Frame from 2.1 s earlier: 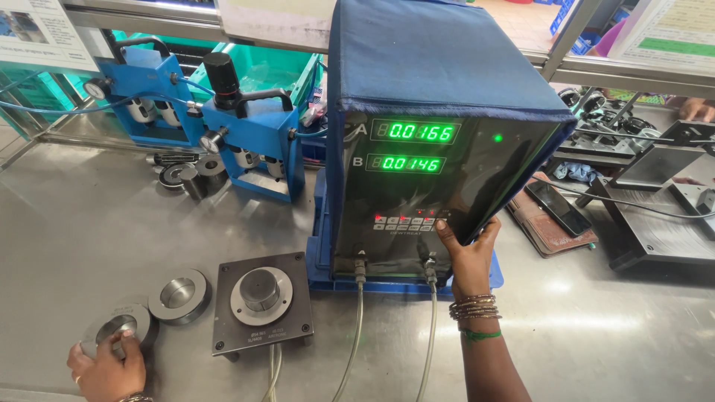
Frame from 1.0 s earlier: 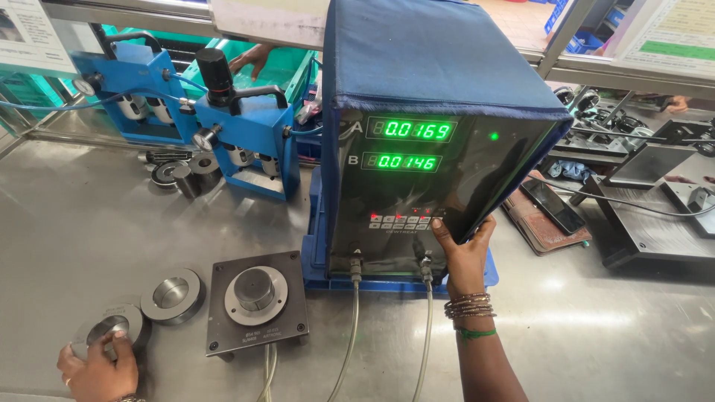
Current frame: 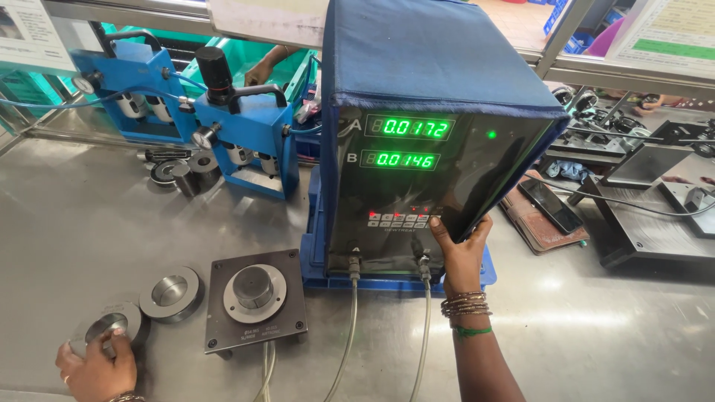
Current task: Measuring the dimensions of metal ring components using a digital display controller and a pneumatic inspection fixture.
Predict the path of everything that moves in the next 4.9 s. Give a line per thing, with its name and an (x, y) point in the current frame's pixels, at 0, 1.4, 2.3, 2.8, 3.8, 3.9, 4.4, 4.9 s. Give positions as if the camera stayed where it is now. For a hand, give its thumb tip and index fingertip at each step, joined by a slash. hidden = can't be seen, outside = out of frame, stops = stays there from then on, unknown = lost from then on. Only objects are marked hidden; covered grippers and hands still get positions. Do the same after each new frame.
right hand: (431, 220)/(466, 205) (432, 221)/(469, 205) (433, 222)/(467, 203) (433, 222)/(471, 200) (431, 239)/(465, 229) (391, 262)/(404, 242) (349, 286)/(353, 259) (382, 281)/(400, 240)

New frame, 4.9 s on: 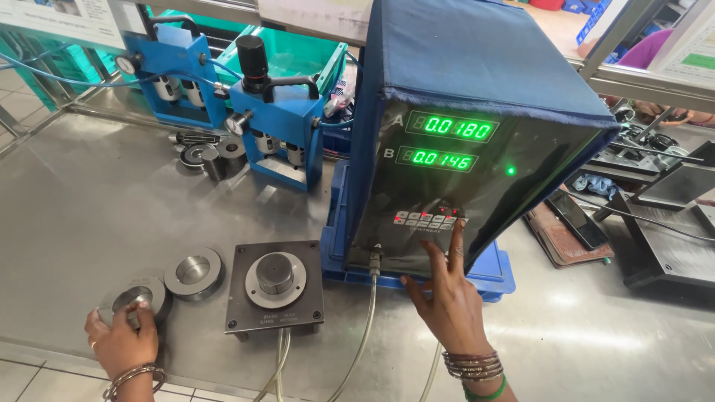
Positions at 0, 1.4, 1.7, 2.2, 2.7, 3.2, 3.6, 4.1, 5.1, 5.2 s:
right hand: (406, 278)/(428, 238) (413, 286)/(428, 250) stops

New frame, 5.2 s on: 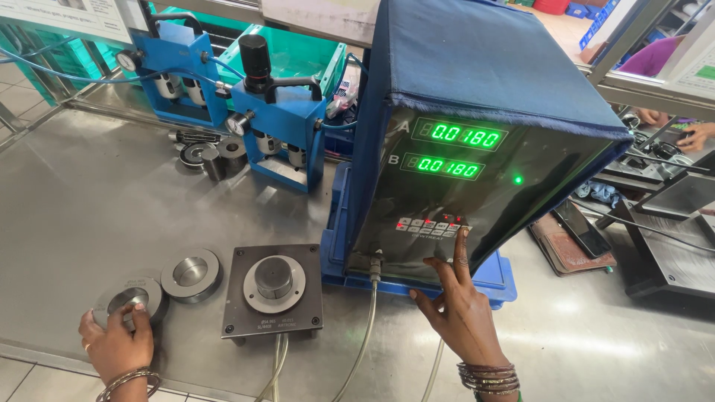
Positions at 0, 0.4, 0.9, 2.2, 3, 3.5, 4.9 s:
large steel ring gauge: (127, 303) (127, 303) (127, 303) (127, 303) (127, 303) (127, 303) (124, 326)
left hand: (142, 307)/(132, 313) (168, 304)/(124, 302) (169, 305)/(131, 307) (166, 306)/(130, 310) (165, 309)/(129, 311) (165, 307)/(131, 311) (145, 332)/(119, 322)

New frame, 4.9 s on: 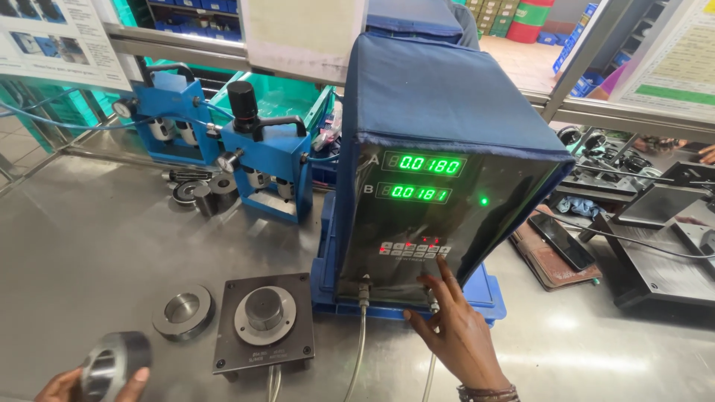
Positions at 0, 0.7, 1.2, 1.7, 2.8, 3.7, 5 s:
large steel ring gauge: (114, 366) (270, 313) (273, 286) (270, 298) stops
left hand: (135, 371)/(109, 362) (299, 340)/(254, 297) (299, 308)/(261, 270) (295, 324)/(258, 277) (253, 292)/(244, 281) stops
right hand: (406, 315)/(420, 274) (414, 319)/(426, 281) (417, 322)/(429, 293) (403, 317)/(414, 283) (397, 337)/(402, 299) (381, 321)/(387, 277) (370, 336)/(373, 305)

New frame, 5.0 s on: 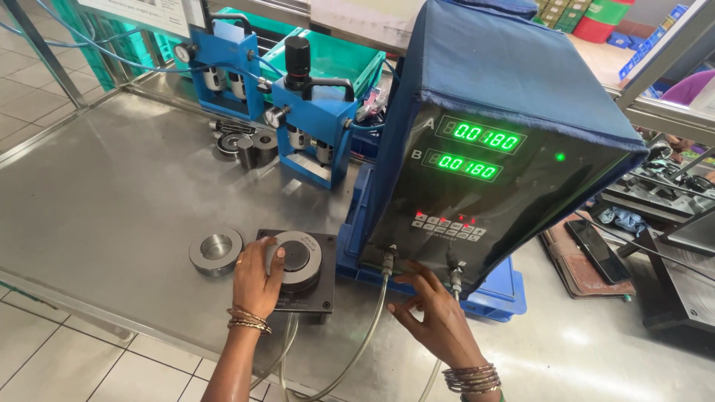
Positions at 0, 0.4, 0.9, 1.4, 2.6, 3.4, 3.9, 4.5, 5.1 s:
large steel ring gauge: (293, 257) (292, 256) (293, 256) (294, 256) (294, 255) (294, 255) (294, 256) (292, 259) (263, 232)
left hand: (282, 251)/(271, 239) (282, 249)/(271, 240) (282, 250)/(271, 240) (282, 250)/(272, 239) (283, 250)/(272, 239) (282, 250)/(272, 240) (282, 251)/(272, 240) (318, 294)/(283, 235) (292, 254)/(248, 219)
right hand: (389, 308)/(395, 279) (392, 305)/(400, 276) (401, 304)/(412, 267) (406, 295)/(424, 251) (404, 292)/(421, 247) (404, 293)/(422, 247) (418, 298)/(428, 256) (422, 309)/(431, 275) (421, 297)/(436, 259)

